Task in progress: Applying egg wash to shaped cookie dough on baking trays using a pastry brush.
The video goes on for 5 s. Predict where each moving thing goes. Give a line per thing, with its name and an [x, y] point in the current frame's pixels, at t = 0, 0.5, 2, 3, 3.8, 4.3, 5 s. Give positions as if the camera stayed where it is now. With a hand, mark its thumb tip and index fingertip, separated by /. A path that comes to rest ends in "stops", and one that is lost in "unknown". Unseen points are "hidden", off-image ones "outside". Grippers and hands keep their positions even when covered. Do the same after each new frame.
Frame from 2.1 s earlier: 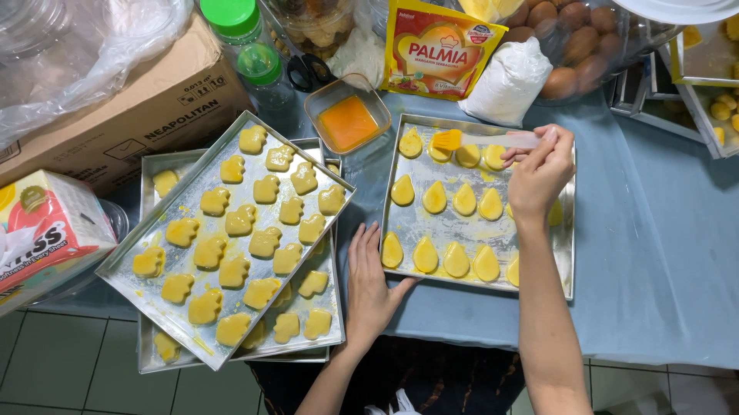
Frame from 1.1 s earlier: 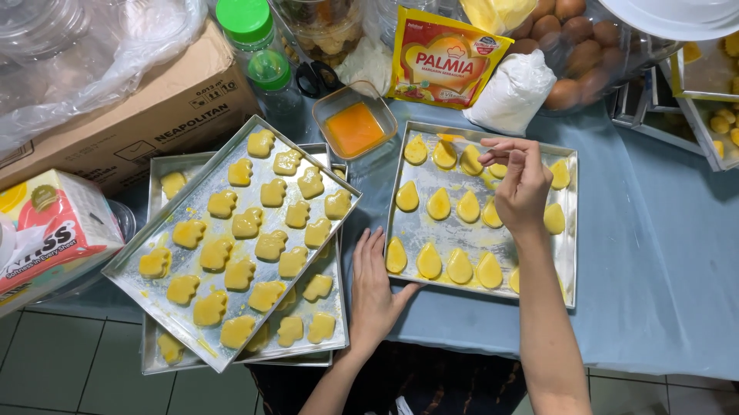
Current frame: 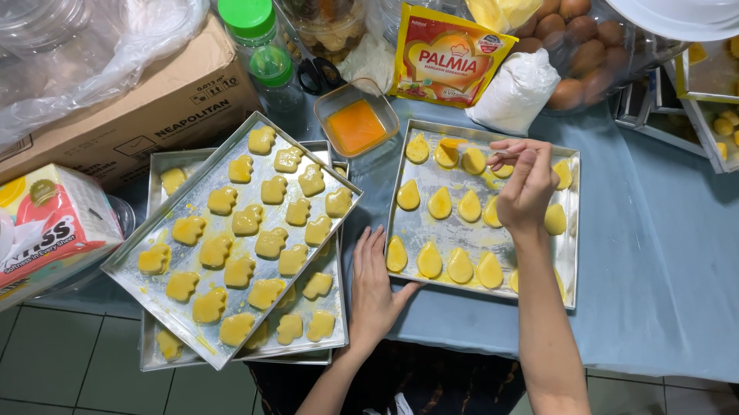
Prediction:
pastry brush with clear handle and yellow bristles: [484, 146] [484, 143] [485, 148] [483, 149] [493, 162] [496, 163] [491, 149]
right hand: [530, 150]/[511, 154] [526, 149]/[507, 153] [537, 147]/[517, 152] [544, 148]/[523, 155] [558, 148]/[533, 157] [564, 149]/[541, 158] [555, 147]/[533, 154]

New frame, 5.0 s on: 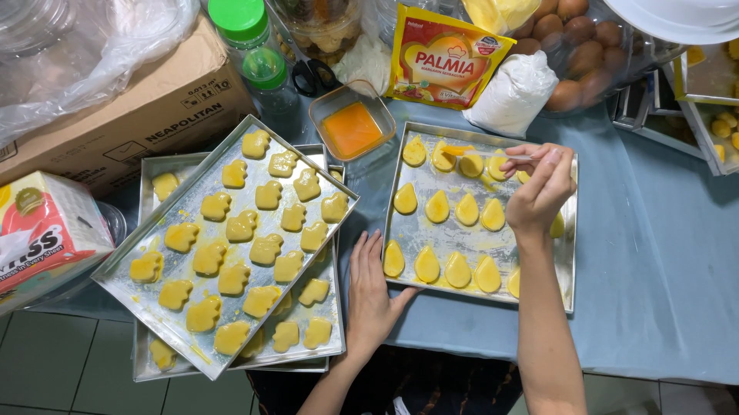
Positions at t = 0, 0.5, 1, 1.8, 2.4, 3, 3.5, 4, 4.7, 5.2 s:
pastry brush with clear handle and yellow bristles: [488, 154] [489, 156] [486, 156] [501, 170] [503, 156] [493, 158] [485, 160] [489, 162] [356, 139] [390, 149]
right hand: [554, 152]/[531, 159] [550, 153]/[527, 156] [547, 154]/[523, 157] [571, 160]/[545, 169] [557, 155]/[542, 158] [554, 153]/[540, 154] [542, 154]/[526, 155] [554, 155]/[538, 159] [392, 131]/[381, 134] [435, 149]/[423, 151]

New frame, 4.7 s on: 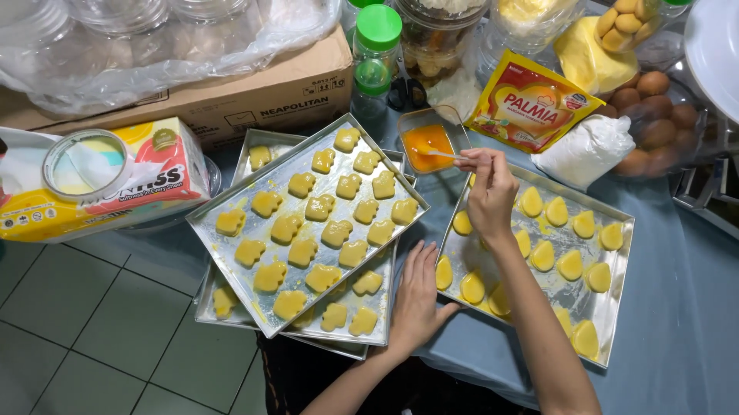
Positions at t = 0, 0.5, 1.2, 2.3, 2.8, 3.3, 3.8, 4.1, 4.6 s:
pastry brush with clear handle and yellow bristles: [446, 154] [478, 169] [560, 182] [569, 207] [577, 209] [577, 212] [544, 204] [550, 199] [520, 202]
right hand: [483, 154]/[469, 155] [524, 178]/[507, 178] [640, 198]/[605, 196] [624, 218]/[600, 222] [634, 220]/[610, 225] [640, 224]/[615, 227] [595, 219]/[573, 219] [618, 219]/[588, 219] [580, 206]/[557, 210]

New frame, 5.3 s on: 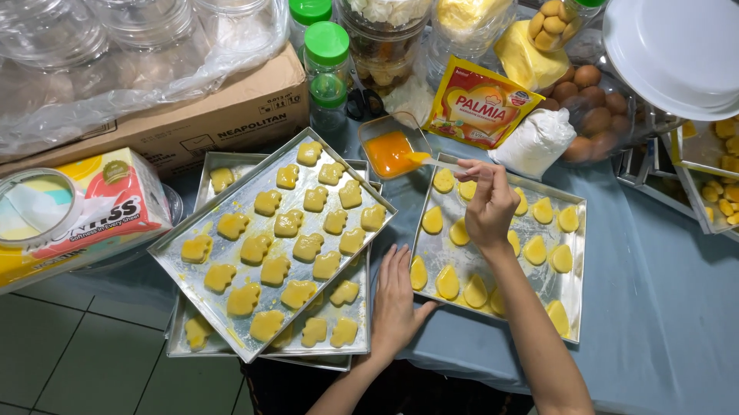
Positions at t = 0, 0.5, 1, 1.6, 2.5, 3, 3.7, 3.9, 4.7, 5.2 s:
pastry brush with clear handle and yellow bristles: [442, 164] [525, 187] [542, 211] [557, 211] [452, 161] [477, 188] [481, 181] [488, 177] [441, 168] [495, 178]
right hand: [487, 171]/[469, 175] [594, 204]/[566, 204] [593, 226]/[571, 225] [619, 230]/[591, 227] [499, 174]/[480, 173] [521, 193]/[503, 197] [523, 189]/[506, 192] [540, 191]/[519, 194] [477, 181]/[460, 183] [556, 195]/[533, 194]

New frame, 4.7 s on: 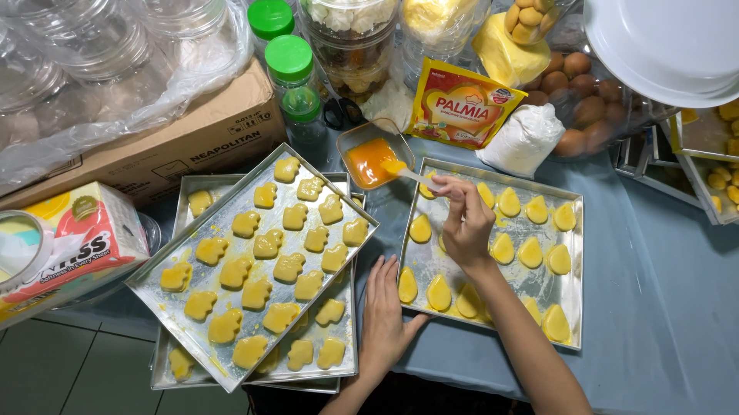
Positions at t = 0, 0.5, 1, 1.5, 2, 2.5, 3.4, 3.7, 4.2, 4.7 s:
pastry brush with clear handle and yellow bristles: [418, 178] [478, 183] [490, 211] [501, 211] [439, 181] [415, 181] [556, 206] [551, 220] [556, 222] [554, 216]
left hand: [429, 313]/[397, 263] [431, 310]/[397, 262] [431, 311]/[396, 262] [432, 310]/[395, 262] [432, 310]/[396, 263] [429, 312]/[397, 263] [435, 307]/[395, 261] [441, 312]/[398, 244] stops
right hand: [456, 190]/[441, 192] [543, 198]/[519, 199] [542, 223]/[521, 227] [558, 227]/[535, 228] [487, 196]/[470, 198] [438, 203]/[431, 196] [604, 227]/[584, 223] [601, 235]/[578, 236] [614, 239]/[587, 236] [602, 236]/[582, 235]

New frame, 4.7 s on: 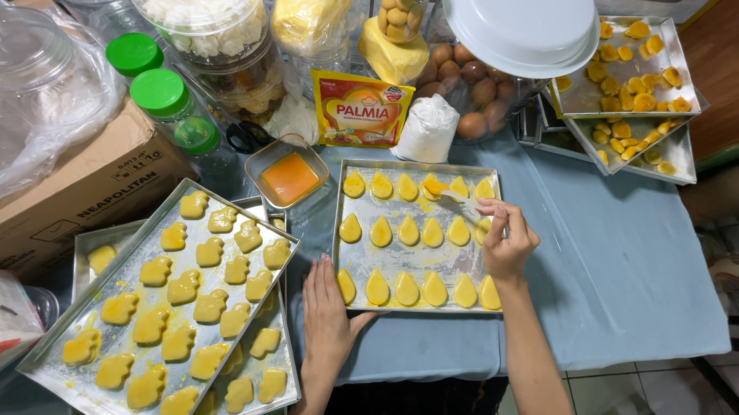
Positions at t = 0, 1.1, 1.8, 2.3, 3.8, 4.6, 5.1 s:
pastry brush with clear handle and yellow bristles: [461, 198] [465, 196] [476, 205] [474, 207] [464, 197] [316, 183] [313, 187]
right hand: [502, 209]/[489, 211] [502, 203]/[491, 207] [528, 209]/[511, 213] [528, 209]/[511, 213] [513, 205]/[499, 211] [339, 184]/[342, 187] [339, 204]/[341, 201]

